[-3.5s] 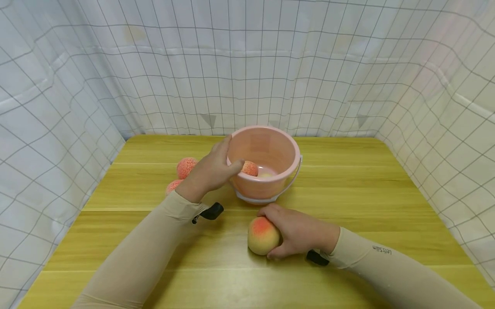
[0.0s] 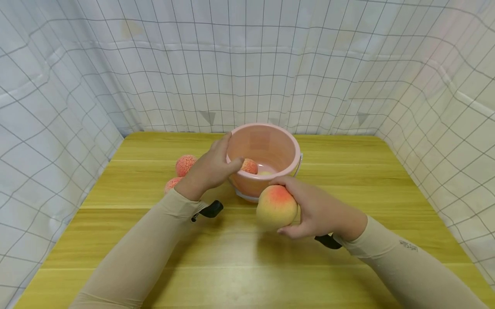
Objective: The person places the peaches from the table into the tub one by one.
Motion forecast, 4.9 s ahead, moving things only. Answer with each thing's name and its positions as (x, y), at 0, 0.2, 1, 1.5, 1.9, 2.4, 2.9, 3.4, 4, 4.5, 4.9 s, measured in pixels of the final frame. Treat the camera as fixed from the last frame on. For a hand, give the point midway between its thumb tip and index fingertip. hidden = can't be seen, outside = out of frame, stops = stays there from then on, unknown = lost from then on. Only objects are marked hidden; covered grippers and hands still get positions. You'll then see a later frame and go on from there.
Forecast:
yellow peach with a red blush: (277, 208) (279, 204) (288, 193) (291, 185) (293, 180) (294, 174) (296, 170) (296, 167) stops
right hand: (265, 207) (267, 205) (275, 194) (280, 186) (281, 182) (283, 176) (284, 171) stops

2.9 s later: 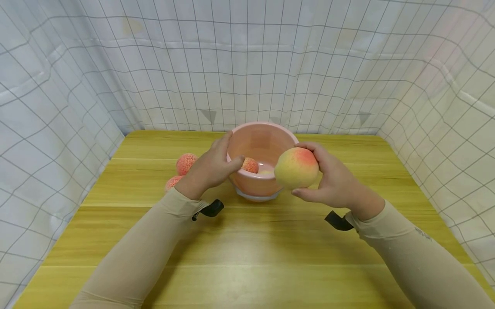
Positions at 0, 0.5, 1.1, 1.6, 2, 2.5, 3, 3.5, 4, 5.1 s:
yellow peach with a red blush: (297, 169) (297, 167) (296, 166) (296, 165) (295, 164) (295, 164) (293, 162) (289, 157) (281, 149) (255, 167)

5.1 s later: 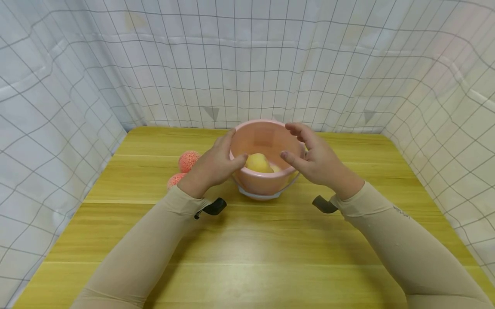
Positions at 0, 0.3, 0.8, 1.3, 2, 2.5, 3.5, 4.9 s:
left hand: (234, 140) (234, 140) (234, 140) (235, 139) (190, 136) (178, 174) (175, 188) (171, 189)

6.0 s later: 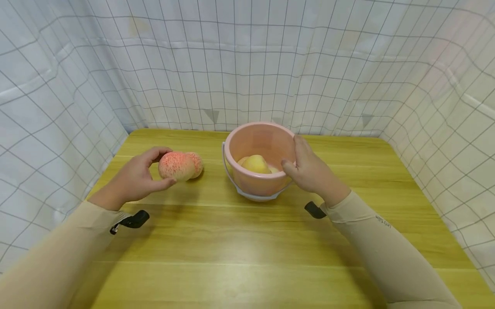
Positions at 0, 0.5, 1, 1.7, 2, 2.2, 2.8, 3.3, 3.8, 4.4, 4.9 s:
red-speckled pale peach: (176, 167) (177, 154) (185, 145) (206, 136) (214, 135) (221, 135) (239, 137) (243, 138) (247, 139) (250, 141) (267, 155)
left hand: (170, 168) (169, 156) (177, 146) (197, 138) (207, 137) (214, 136) (231, 140) (235, 141) (239, 142) (235, 137) (233, 134)

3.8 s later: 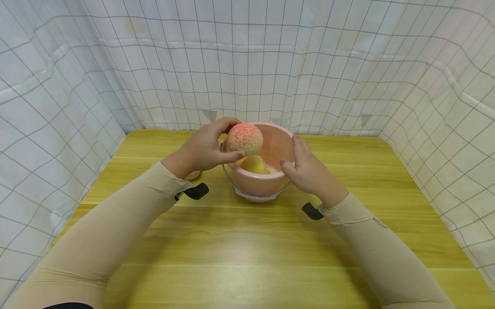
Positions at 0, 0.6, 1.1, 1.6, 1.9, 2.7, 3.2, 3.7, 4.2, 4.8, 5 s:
red-speckled pale peach: (245, 140) (249, 141) (265, 155) stops
left hand: (237, 142) (233, 137) (231, 134) (224, 135) (210, 135) (182, 145) (180, 155) (182, 162) stops

